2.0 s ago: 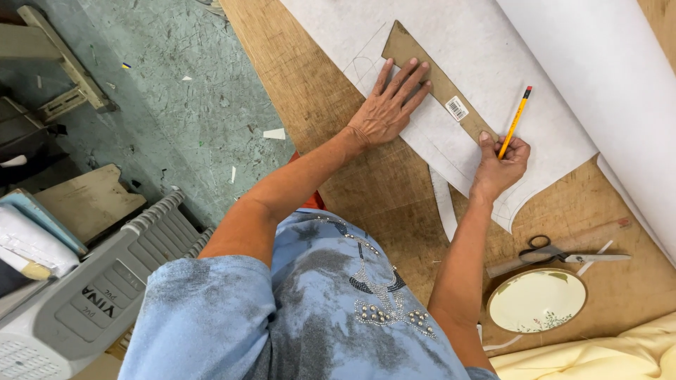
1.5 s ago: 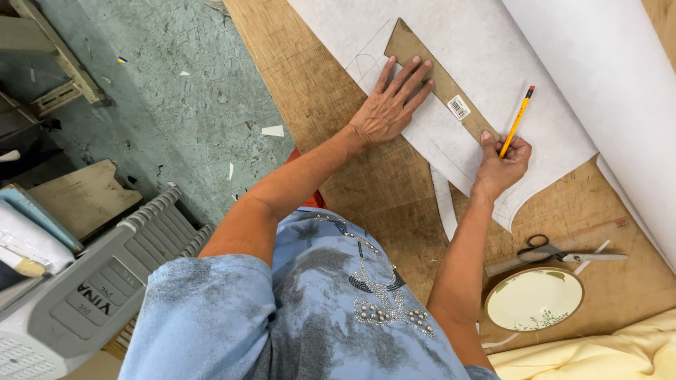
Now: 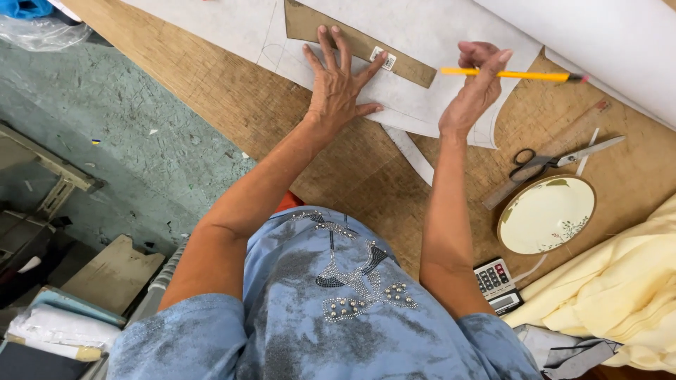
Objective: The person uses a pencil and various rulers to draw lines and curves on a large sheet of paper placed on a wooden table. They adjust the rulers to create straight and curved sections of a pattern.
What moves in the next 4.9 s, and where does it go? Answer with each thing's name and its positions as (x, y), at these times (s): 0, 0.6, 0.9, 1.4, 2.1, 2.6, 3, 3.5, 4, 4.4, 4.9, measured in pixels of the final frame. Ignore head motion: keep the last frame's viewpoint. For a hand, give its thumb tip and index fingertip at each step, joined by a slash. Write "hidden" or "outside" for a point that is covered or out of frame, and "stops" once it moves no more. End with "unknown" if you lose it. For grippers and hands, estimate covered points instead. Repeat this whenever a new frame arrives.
yellow pencil: (512, 75) (480, 83) (478, 73) (446, 54) (427, 37) (434, 51) (448, 45) (404, 36) outside outside (425, 93)
left hand: (384, 110)/(388, 50) (383, 110)/(389, 50) (381, 109)/(388, 50) (381, 106)/(387, 48) (382, 105)/(388, 46) (381, 103)/(386, 48) (378, 101)/(387, 48) (375, 100)/(381, 51) (377, 100)/(382, 48) (375, 98)/(385, 48) (312, 36)/(328, 36)
right hand: (503, 59)/(461, 51) (448, 60)/(443, 65) (443, 58)/(441, 64) (404, 47)/(403, 52) (380, 32)/(379, 28) (391, 43)/(387, 42) (401, 32)/(398, 25) (360, 27)/(352, 23) outside outside (398, 67)/(399, 60)

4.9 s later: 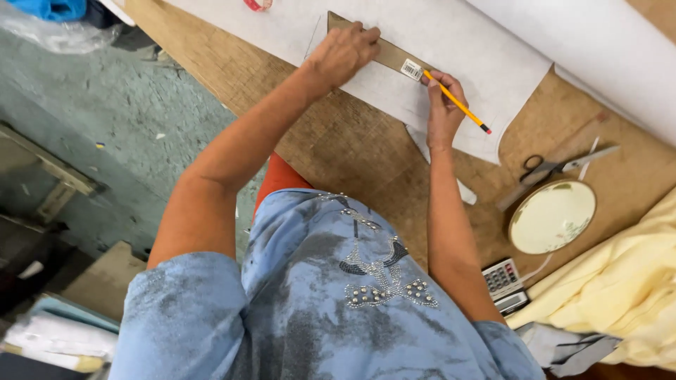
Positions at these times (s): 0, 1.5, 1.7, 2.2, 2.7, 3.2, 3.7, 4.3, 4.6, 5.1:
yellow pencil: (457, 102) (366, 71) (366, 68) (367, 68) (373, 73) (393, 82) (428, 98) (436, 107) (445, 124) (451, 120)
brown cardboard curved ruler template: (387, 54) (400, 57) (401, 57) (402, 58) (401, 58) (398, 57) (397, 56) stops
left hand: (350, 48)/(365, 49) (348, 41)/(364, 49) (349, 43)/(369, 50) (353, 44)/(379, 51) (347, 40)/(387, 52) (353, 42)/(389, 56) (349, 48)/(402, 63) stops
right hand: (434, 78)/(434, 73) (343, 43)/(343, 40) (341, 41)/(342, 37) (343, 42)/(343, 38) (353, 47)/(353, 44) (376, 57)/(375, 53) (413, 69)/(413, 67) (424, 78)/(423, 75) (436, 93)/(434, 90) (440, 88)/(439, 86)

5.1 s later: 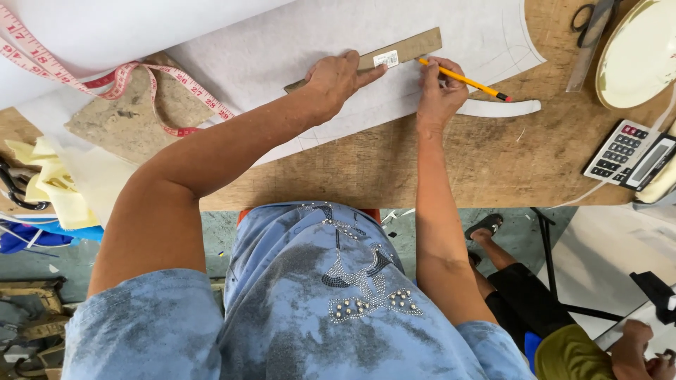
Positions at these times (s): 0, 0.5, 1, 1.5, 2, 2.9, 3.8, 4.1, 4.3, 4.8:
yellow pencil: (465, 80) (468, 88) (448, 94) (347, 139) (335, 148) (321, 134) (336, 142) (342, 136) (393, 125) (447, 116)
left hand: (317, 94)/(385, 64) (318, 92)/(386, 64) (326, 89)/(388, 65) (338, 80)/(381, 62) (317, 91)/(382, 60) (339, 74)/(383, 60) (338, 73)/(380, 56) (337, 76)/(381, 55) (316, 93)/(370, 57) (329, 102)/(318, 73)
right hand: (433, 61)/(429, 59) (445, 64)/(441, 61) (423, 71)/(421, 67) (316, 129)/(314, 125) (313, 128)/(311, 125) (299, 109)/(296, 107) (317, 123)/(311, 122) (321, 121)/(315, 119) (372, 105)/(365, 95) (448, 100)/(449, 83)

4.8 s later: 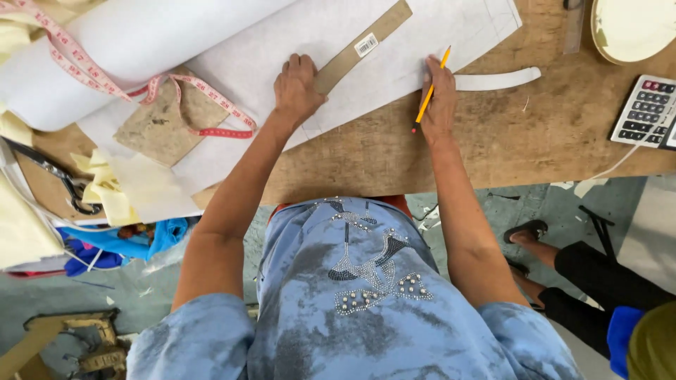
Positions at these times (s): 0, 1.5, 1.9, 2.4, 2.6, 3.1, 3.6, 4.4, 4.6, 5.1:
yellow pencil: (431, 90) (510, 33) (513, 5) outside outside (515, 1) stops
brown cardboard curved ruler template: (346, 60) (430, 62) (427, 25) (421, 22) stops
left hand: (324, 99)/(311, 73) (467, 34)/(472, 42) (354, 39)/(362, 26) (358, 52)/(358, 39) (360, 53)/(358, 41) stops
right hand: (428, 75)/(426, 59) (478, 28)/(479, 12) (478, 4)/outside outside outside outside stops

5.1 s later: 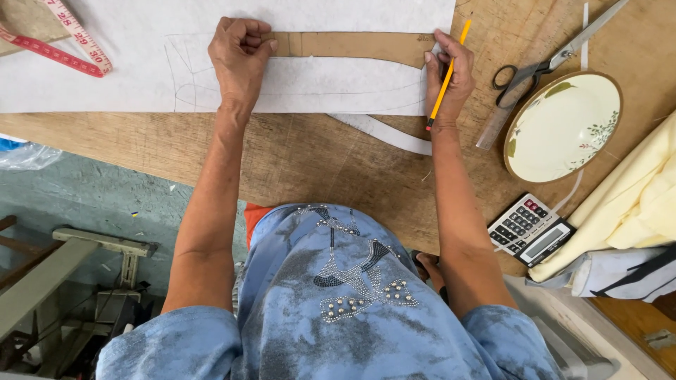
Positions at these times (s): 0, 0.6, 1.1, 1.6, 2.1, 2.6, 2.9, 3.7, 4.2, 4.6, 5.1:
yellow pencil: (449, 74) (447, 75) (447, 75) (452, 71) (450, 73) (451, 73) (452, 73) (451, 71) (451, 70) (450, 70) (509, 43)
left hand: (276, 44)/(269, 30) (276, 43)/(270, 31) (276, 42)/(271, 33) (276, 43)/(271, 30) (274, 42)/(271, 30) (362, 67)/(380, 43) (381, 77)/(388, 48) (383, 82)/(391, 47) (383, 81)/(390, 46) (384, 80)/(391, 45) (389, 82)/(409, 45)
right hand: (428, 51)/(439, 35) (429, 52)/(437, 35) (430, 51)/(438, 35) (429, 51)/(441, 35) (430, 51)/(441, 36) (428, 51)/(440, 36) (432, 49)/(442, 34) (432, 48)/(441, 35) (431, 47)/(440, 35) (431, 46)/(440, 34) (499, 16)/(486, 0)

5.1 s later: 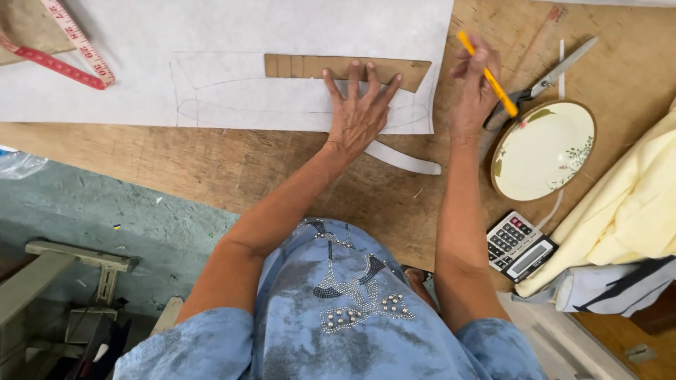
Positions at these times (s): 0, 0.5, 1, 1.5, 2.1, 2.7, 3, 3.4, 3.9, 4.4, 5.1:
yellow pencil: (491, 78) (492, 50) (484, 49) (376, 36) (490, 53) (502, 110) (481, 65) (468, 55) (418, 53) (536, 80) (523, 68)
right hand: (482, 54)/(470, 39) (455, 43)/(445, 52) (443, 45)/(438, 52) (336, 48)/(335, 51) (439, 44)/(437, 46) (487, 100)/(455, 99) (444, 55)/(437, 56) (425, 51)/(421, 54) (380, 56)/(378, 57) (492, 66)/(486, 75) (502, 82)/(532, 79)

